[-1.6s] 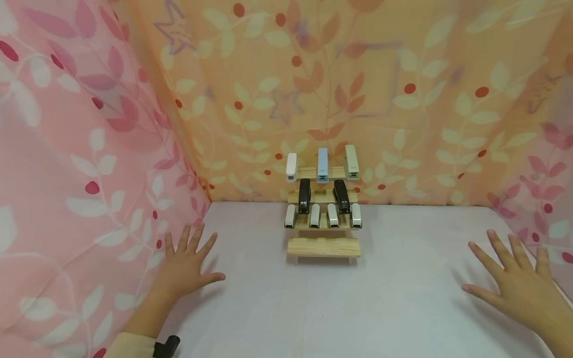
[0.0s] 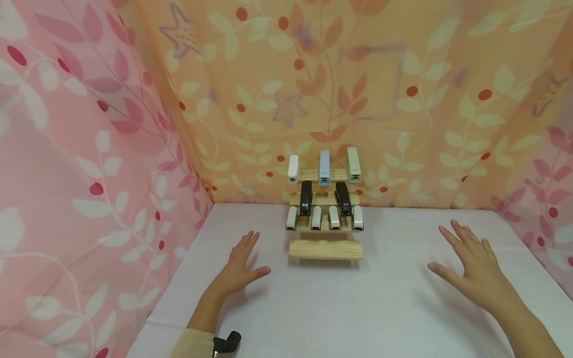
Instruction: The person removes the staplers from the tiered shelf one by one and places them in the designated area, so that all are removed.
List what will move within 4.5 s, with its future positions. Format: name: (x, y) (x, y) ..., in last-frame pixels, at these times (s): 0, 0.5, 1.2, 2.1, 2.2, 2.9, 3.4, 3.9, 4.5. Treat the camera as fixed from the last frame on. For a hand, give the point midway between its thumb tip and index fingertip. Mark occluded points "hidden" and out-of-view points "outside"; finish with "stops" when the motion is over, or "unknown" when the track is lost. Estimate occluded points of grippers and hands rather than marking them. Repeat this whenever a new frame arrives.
left hand: (263, 253) (273, 251) (284, 246) (292, 248) stops
right hand: (438, 249) (427, 238) (402, 215) (375, 183) (371, 178) (357, 168) (349, 168) (356, 174) (364, 174)

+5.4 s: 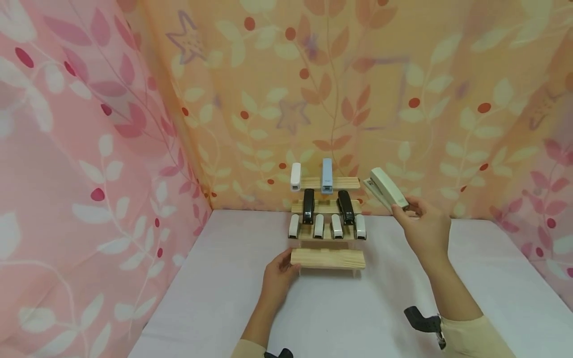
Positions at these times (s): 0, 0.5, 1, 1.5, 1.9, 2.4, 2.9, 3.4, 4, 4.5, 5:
pale green stapler: (386, 189) (401, 214) (407, 224) (406, 236) (404, 244) (401, 247) (396, 249) stops
right hand: (397, 201) (414, 227) (419, 238) (416, 246) (413, 252) (408, 258) (401, 263) (398, 268) (401, 258) (396, 250) (381, 231)

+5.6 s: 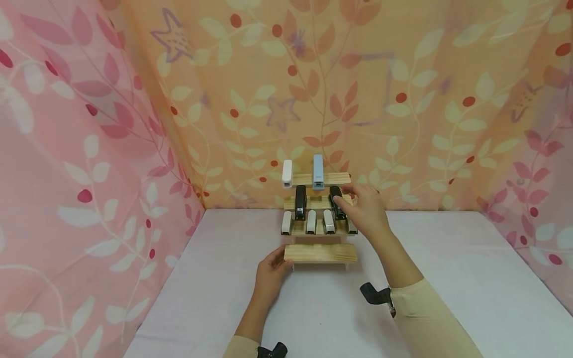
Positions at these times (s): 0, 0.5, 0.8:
right hand: (337, 193) (326, 179) (319, 178)

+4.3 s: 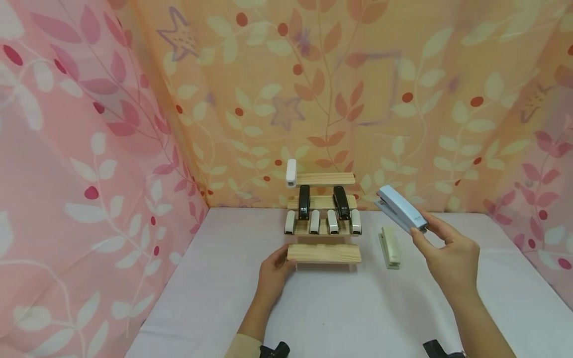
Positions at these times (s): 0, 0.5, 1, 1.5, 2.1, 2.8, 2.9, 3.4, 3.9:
light blue stapler: (401, 209) (419, 214) (421, 223) (421, 234) (418, 241) (415, 244) stops
right hand: (418, 222) (432, 224) (434, 230) (433, 240) (427, 245) (422, 259) (421, 260) (420, 264) (419, 264)

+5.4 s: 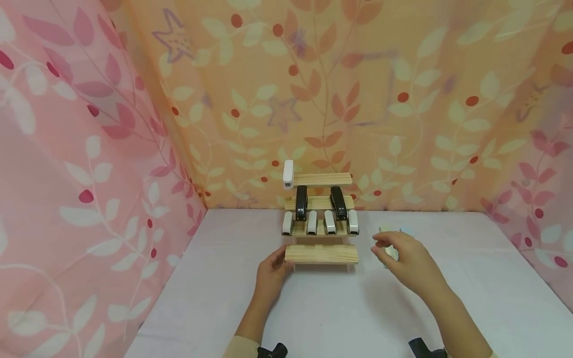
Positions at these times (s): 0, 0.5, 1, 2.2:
right hand: (374, 244) (337, 225) (308, 203) (288, 175)

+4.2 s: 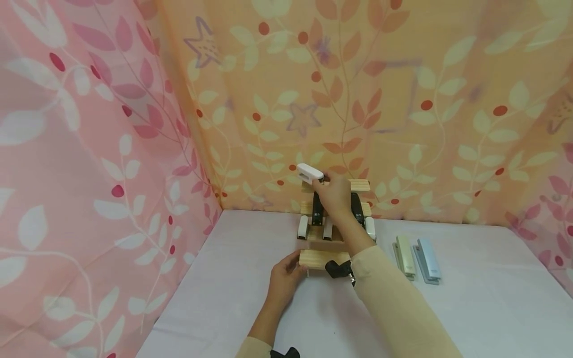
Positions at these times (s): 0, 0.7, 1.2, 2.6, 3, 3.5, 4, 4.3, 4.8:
white stapler: (310, 173) (321, 183) (344, 199) (447, 228) (453, 237) (458, 249) (456, 256) (454, 259) (451, 262)
right hand: (315, 176) (329, 186) (355, 204) (464, 239) (466, 244) (471, 256) (469, 262) (462, 267) (458, 278)

